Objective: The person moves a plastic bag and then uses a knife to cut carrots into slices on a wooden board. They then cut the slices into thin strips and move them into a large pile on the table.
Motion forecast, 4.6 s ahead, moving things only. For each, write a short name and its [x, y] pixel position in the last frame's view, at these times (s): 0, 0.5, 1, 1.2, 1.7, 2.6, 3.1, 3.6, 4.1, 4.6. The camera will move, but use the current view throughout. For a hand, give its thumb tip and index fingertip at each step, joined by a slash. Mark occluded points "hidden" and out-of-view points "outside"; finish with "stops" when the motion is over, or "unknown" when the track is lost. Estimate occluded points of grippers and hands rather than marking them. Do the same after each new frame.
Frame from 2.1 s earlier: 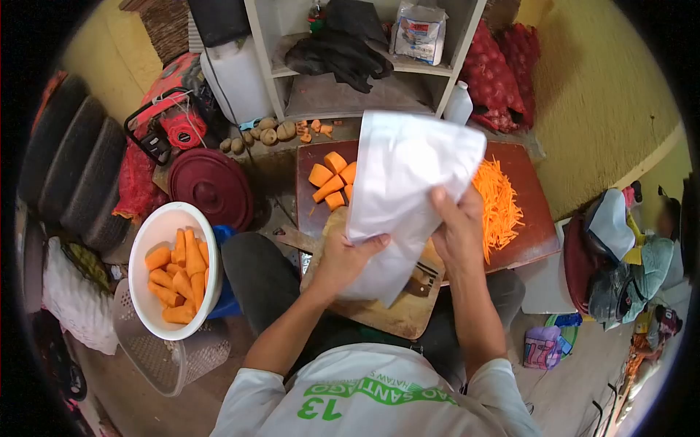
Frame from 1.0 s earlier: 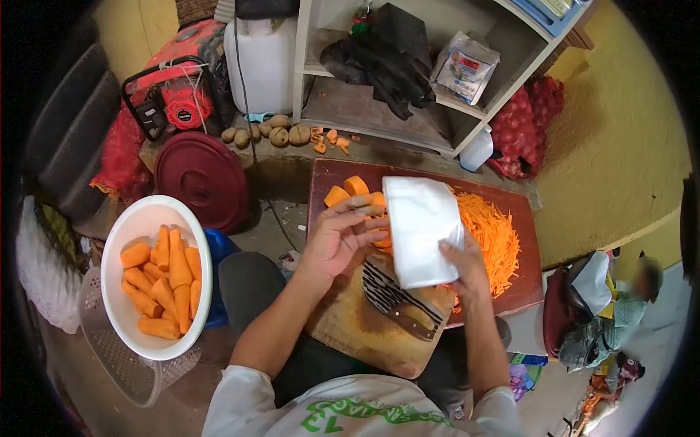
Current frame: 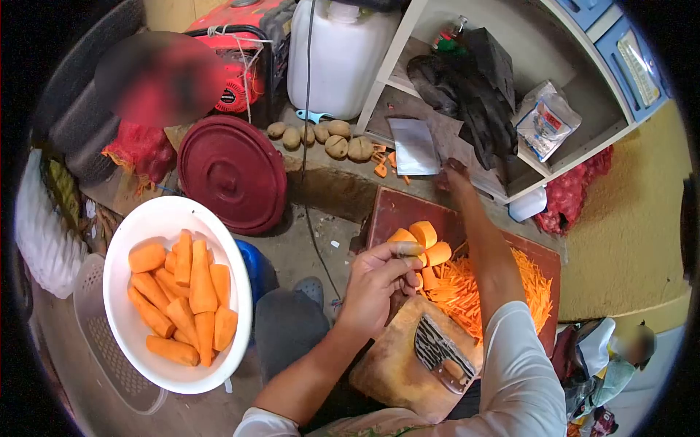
wide knife with wooden handle: [441, 352] [441, 352] [437, 351] [433, 349] [455, 358] [453, 357] [449, 374] [446, 389] [434, 375] [443, 386]
peeled carrot chunk: [413, 281] [413, 281] [413, 281] [413, 281] [416, 283] [426, 353] [422, 366] stops
left hand: [409, 261]/[416, 249] [405, 260]/[413, 240] [433, 291]/[437, 282] [420, 297]/[421, 281] [401, 295]/[427, 278] [424, 369]/[434, 349] [421, 381]/[430, 372] [411, 383]/[430, 371] stops
right hand: [440, 161]/[445, 156] [463, 278]/[465, 259] [447, 392]/[455, 374] [442, 391]/[450, 374] [467, 390]/[474, 372] [471, 384]/[469, 366] [463, 405]/[472, 382] [458, 424]/[469, 396] [446, 405]/[455, 379] [457, 420]/[470, 391]

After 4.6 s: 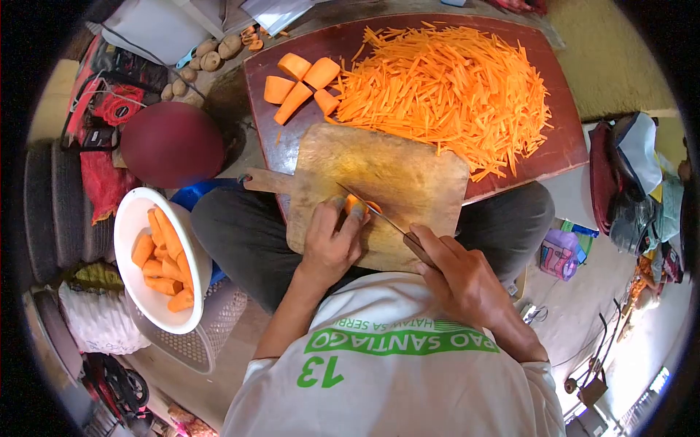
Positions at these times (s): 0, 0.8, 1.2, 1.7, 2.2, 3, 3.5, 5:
wide knife with wooden handle: [389, 223] [391, 207] [379, 225] [377, 213] [379, 224] [374, 215] [373, 226] [373, 223]
left hand: [358, 225]/[358, 208] [355, 226]/[357, 213] [355, 234]/[358, 217] [351, 237]/[360, 218] [347, 236]/[357, 216] stops
right hand: [428, 272]/[419, 222] [426, 253]/[415, 207] [423, 274]/[411, 228] [406, 254]/[398, 215] [420, 270]/[409, 226] [402, 249]/[393, 204] [406, 268]/[398, 226] [404, 266]/[395, 224]

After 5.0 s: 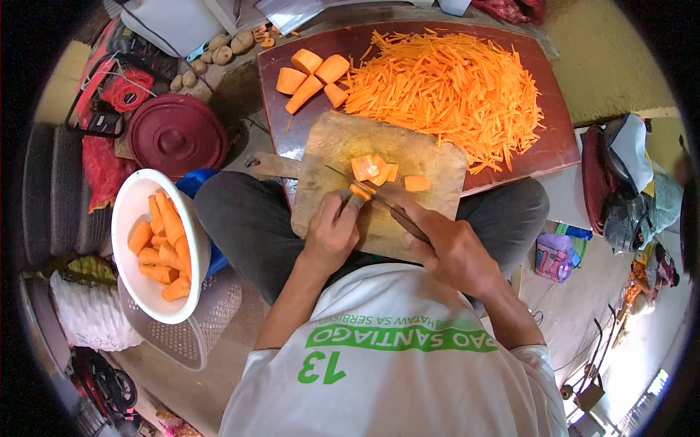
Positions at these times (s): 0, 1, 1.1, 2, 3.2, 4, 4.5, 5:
wide knife with wooden handle: [381, 201] [383, 202] [379, 205] [382, 207] [411, 181] [460, 217] [430, 205] [405, 155]
peeled carrot chunk: [361, 191] [360, 192] [360, 192] [361, 188] [368, 175] [373, 165] [374, 164] [360, 148]
left hand: [347, 219]/[357, 199] [348, 217]/[357, 196] [347, 217]/[356, 196] [345, 219]/[354, 201] [367, 203]/[367, 186] [384, 191]/[377, 160] [386, 189]/[380, 157] [374, 168]/[358, 136]
right hand: [410, 243]/[402, 202] [411, 244]/[401, 198] [411, 246]/[399, 202] [411, 246]/[402, 203] [440, 225]/[438, 190] [482, 239]/[474, 224] [454, 215]/[436, 207] [417, 192]/[418, 165]

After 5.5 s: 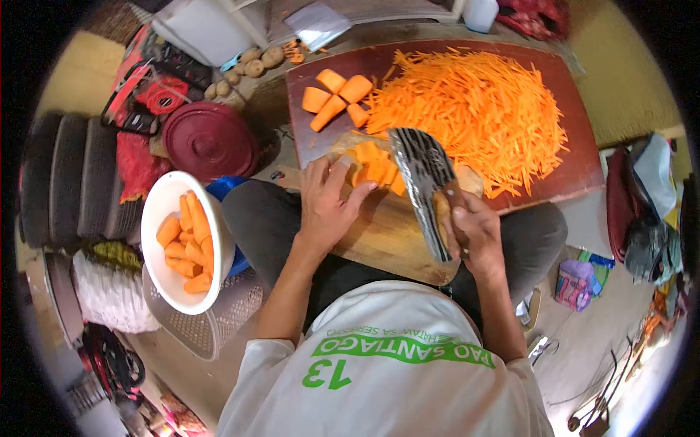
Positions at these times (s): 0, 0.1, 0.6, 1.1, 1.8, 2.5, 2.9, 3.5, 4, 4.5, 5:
wide knife with wooden handle: [427, 188] [432, 194] [450, 199] [450, 192] [446, 191] [445, 193] [411, 214] [396, 210] [412, 231] [394, 217] [397, 219]
small peeled carrot chunk: [358, 115] [358, 115] [358, 115] [358, 115] [358, 115] [356, 116] [328, 127] [367, 198] [371, 205] stops
left hand: [370, 185]/[350, 160] [336, 179]/[322, 159] [270, 185]/[263, 166] [309, 132]/[302, 111] [360, 117]/[349, 101] [359, 120]/[355, 108] [327, 129]/[319, 115] [362, 214]/[363, 200] [362, 227]/[373, 205] [355, 228]/[370, 205] [358, 223]/[370, 205]
right hand: [456, 208]/[441, 192] [461, 209]/[443, 197] [471, 222]/[464, 203] [466, 220]/[464, 204] [462, 222]/[461, 203] [460, 223]/[462, 202] [442, 253]/[436, 226] [418, 248]/[418, 219] [438, 281]/[436, 235] [416, 255]/[411, 217] [424, 266]/[422, 218]

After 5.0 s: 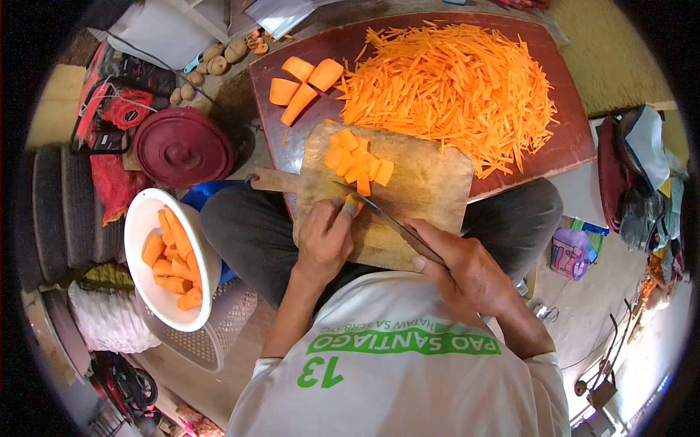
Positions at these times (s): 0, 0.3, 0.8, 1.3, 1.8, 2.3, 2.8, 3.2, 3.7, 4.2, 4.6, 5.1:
wide knife with wooden handle: [385, 217] [379, 215] [381, 217] [377, 217] [374, 218] [375, 216] [373, 220] [371, 219] [371, 223] [400, 206] [427, 228] [416, 244]
left hand: [343, 221]/[353, 202] [342, 226]/[353, 204] [341, 228]/[353, 206] [339, 228]/[349, 211] [338, 230]/[347, 213] [336, 223]/[343, 214] [337, 233]/[345, 215] [337, 227]/[344, 216] [336, 228]/[344, 214] [348, 216]/[342, 209] [335, 198]/[334, 189] [307, 200]/[311, 191]
right hand: [419, 265]/[412, 213] [405, 255]/[401, 215] [415, 263]/[407, 216] [405, 255]/[400, 218] [400, 261]/[397, 219] [408, 260]/[400, 219] [398, 261]/[395, 223] [401, 259]/[395, 222] [395, 262]/[392, 223] [431, 253]/[427, 213] [449, 267]/[449, 233] [437, 277]/[431, 241]

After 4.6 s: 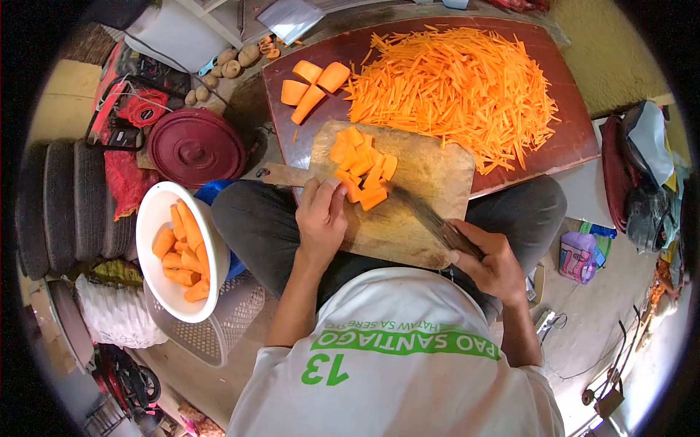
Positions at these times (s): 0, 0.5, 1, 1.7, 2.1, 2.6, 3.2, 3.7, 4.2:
wide knife with wooden handle: [429, 219] [418, 233] [436, 195] [440, 201] [396, 228] [395, 182] [398, 204] [388, 221] [373, 211]
small peeled carrot chunk: [366, 196] [366, 196] [367, 197] [367, 197] [367, 197] [379, 161] [381, 175] stops
thick peeled carrot chunk: [294, 93] [294, 93] [294, 93] [295, 88] [289, 92] [316, 180] [342, 197] [347, 196] [345, 190]
left hand: [341, 190]/[339, 181] [314, 192]/[317, 182] [291, 125]/[283, 105] [295, 95]/[285, 72] [291, 98]/[277, 75] [311, 193]/[296, 158] [343, 213]/[331, 184] [348, 215]/[340, 199] [344, 218]/[344, 198]
right hand: [451, 256]/[450, 224] [438, 265]/[432, 230] [453, 238]/[453, 208] [455, 243]/[454, 212] [423, 255]/[405, 227] [422, 209]/[411, 184] [417, 236]/[410, 208] [419, 267]/[410, 223] [397, 245]/[390, 212]

